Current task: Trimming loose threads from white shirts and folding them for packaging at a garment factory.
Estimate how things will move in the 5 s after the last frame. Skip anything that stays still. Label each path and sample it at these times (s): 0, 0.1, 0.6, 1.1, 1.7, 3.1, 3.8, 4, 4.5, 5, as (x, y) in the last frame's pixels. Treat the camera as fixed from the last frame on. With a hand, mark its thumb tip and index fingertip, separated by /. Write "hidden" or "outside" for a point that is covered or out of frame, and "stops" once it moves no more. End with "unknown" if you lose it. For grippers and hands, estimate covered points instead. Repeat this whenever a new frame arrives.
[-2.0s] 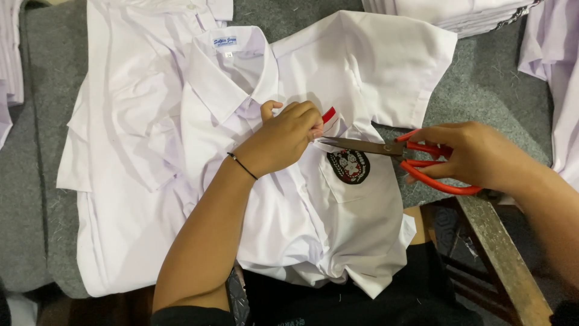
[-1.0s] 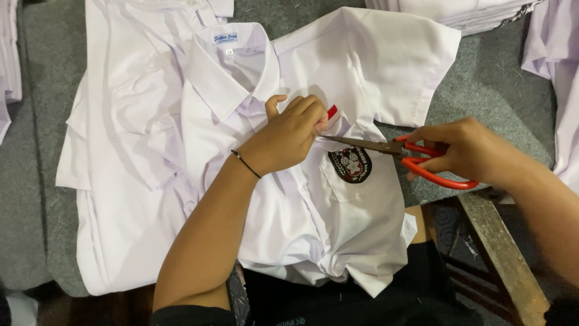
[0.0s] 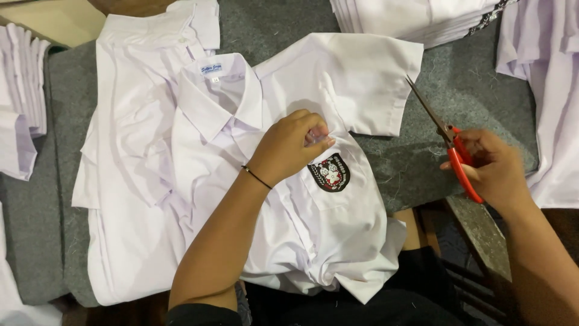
red-handled scissors: (451, 140) (450, 141) (475, 131) stops
left hand: (331, 142)/(323, 141) (330, 147)/(313, 141) (329, 145)/(320, 145) (337, 137)/(332, 152) (329, 147)/(336, 137) (324, 131)/(319, 129) (323, 142)/(322, 138) (325, 139)/(321, 138) stops
right hand: (445, 165)/(457, 141) (445, 162)/(457, 142) (472, 151)/(497, 143) (398, 151)/(400, 143) (340, 142)/(348, 135) (332, 145)/(347, 135) (337, 144)/(344, 145) (339, 144)/(345, 147) (339, 146)/(342, 147) (345, 143)/(348, 136)

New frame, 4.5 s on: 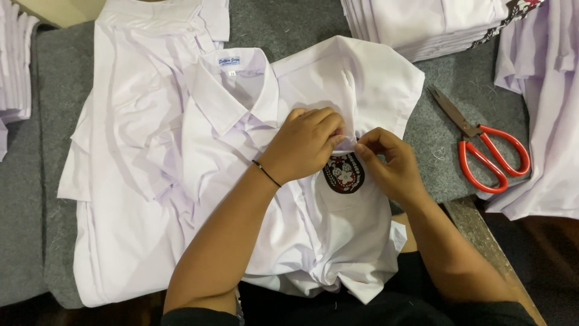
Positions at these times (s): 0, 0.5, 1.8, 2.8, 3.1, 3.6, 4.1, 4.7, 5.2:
left hand: (341, 136)/(338, 136) (340, 136)/(340, 134) (337, 141)/(336, 141) (360, 143)/(362, 140) (353, 157)/(352, 138) (341, 146)/(342, 141) (340, 146)/(339, 144) stops
right hand: (355, 147)/(358, 148) (362, 144)/(365, 138) (348, 150)/(351, 137) (352, 150)/(357, 147) (418, 124)/(410, 133) (357, 146)/(363, 136) (350, 139)/(355, 136) (368, 127)/(366, 132) (361, 130)/(359, 132)

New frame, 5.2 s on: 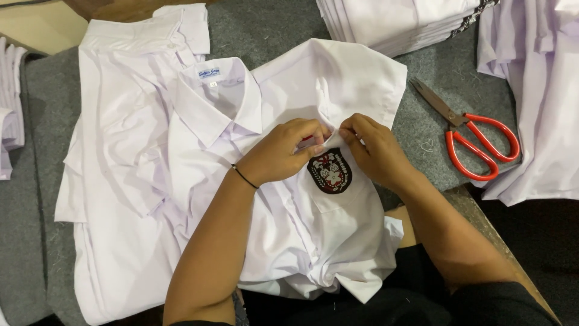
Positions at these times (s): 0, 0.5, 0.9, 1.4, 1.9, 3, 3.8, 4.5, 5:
left hand: (324, 149)/(321, 148) (314, 141)/(314, 139) (293, 157)/(295, 147) (292, 156)/(297, 145) (294, 154)/(298, 147) (295, 155)/(302, 144) (301, 157)/(302, 145) (305, 161)/(296, 159) (298, 169)/(301, 159)
right hand: (345, 131)/(343, 133) (341, 141)/(345, 140) (339, 148)/(345, 143) (333, 164)/(334, 157) (437, 106)/(432, 123) (412, 142)/(430, 130) (409, 134)/(413, 137) (415, 102)/(422, 84) (379, 130)/(375, 121)

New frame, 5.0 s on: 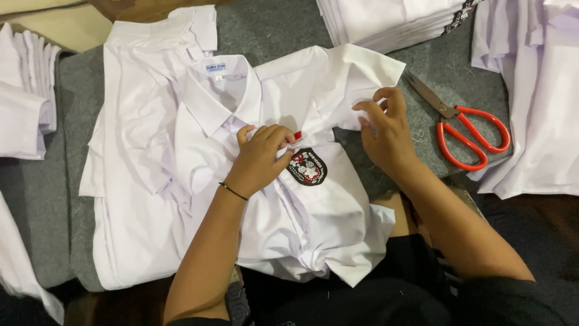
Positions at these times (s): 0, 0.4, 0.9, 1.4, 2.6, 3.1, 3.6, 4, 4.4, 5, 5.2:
white short-sleeved shirt with badge: (285, 174) (284, 178) (283, 184) (303, 196) (321, 167) (322, 98) (243, 14) (297, 143) (291, 149) (275, 164) (276, 167)
left hand: (289, 154)/(292, 144) (271, 175)/(275, 157) (278, 224)/(283, 214) (306, 254)/(306, 264) (214, 21)/(226, 25) unknown
right hand: (364, 117)/(359, 109) (381, 135)/(381, 124) (350, 188)/(357, 181) (405, 177)/(408, 182) (407, 125)/(407, 119) (408, 17)/(412, 13) outside (370, 220)/(354, 214) (415, 203)/(391, 188) (428, 233)/(428, 228) (442, 197)/(457, 199)

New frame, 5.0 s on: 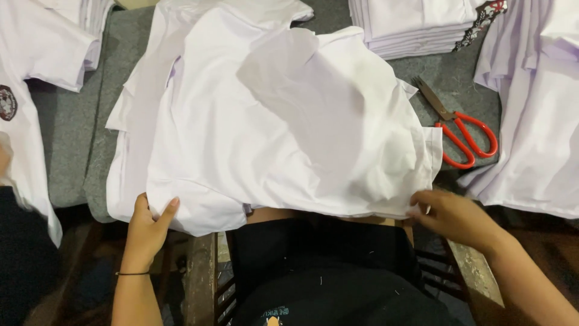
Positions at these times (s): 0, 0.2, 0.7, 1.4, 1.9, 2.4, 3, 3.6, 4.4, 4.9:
white short-sleeved shirt with badge: (289, 127) (290, 127) (288, 133) (291, 160) (295, 155) (287, 165) (288, 168) (285, 164) (281, 156) (280, 153)
left hand: (175, 199)/(162, 200) (168, 201)/(163, 187) (154, 199)/(163, 202) (151, 221)/(143, 212) (205, 58)/(178, 58) (147, 129)/(129, 132) (162, 98)/(157, 100) (168, 101)/(154, 111) (154, 98)/(137, 85) (145, 136)/(139, 155)
right hand: (412, 214)/(413, 212) (429, 182)/(443, 189) (444, 207)/(447, 188) (448, 201)/(441, 201) (384, 84)/(385, 80) (412, 90)/(428, 88) (449, 91)/(450, 94) (423, 85)/(432, 106) (422, 87)/(421, 78) (421, 114)/(434, 122)

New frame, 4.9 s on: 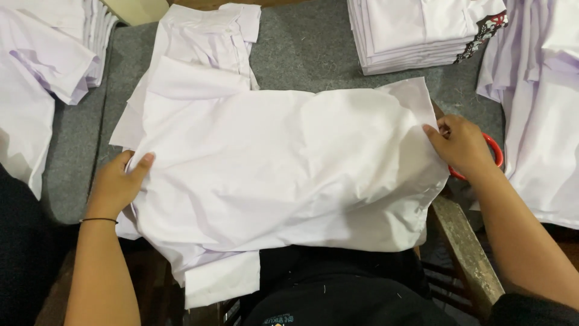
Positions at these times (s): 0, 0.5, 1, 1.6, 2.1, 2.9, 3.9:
red-handled scissors: (489, 145) (489, 145) (489, 145) (489, 145) (489, 145) (456, 132) (471, 130)
left hand: (151, 155)/(144, 173) (147, 157)/(135, 158) (290, 155)/(280, 127) (241, 139)/(219, 112) (290, 129)/(278, 105) stops
right hand: (426, 127)/(438, 135) (428, 126)/(439, 117) (337, 161)/(338, 129) (350, 126)/(363, 99) (350, 105)/(348, 88) (455, 146)/(466, 124) (369, 102)/(366, 92)

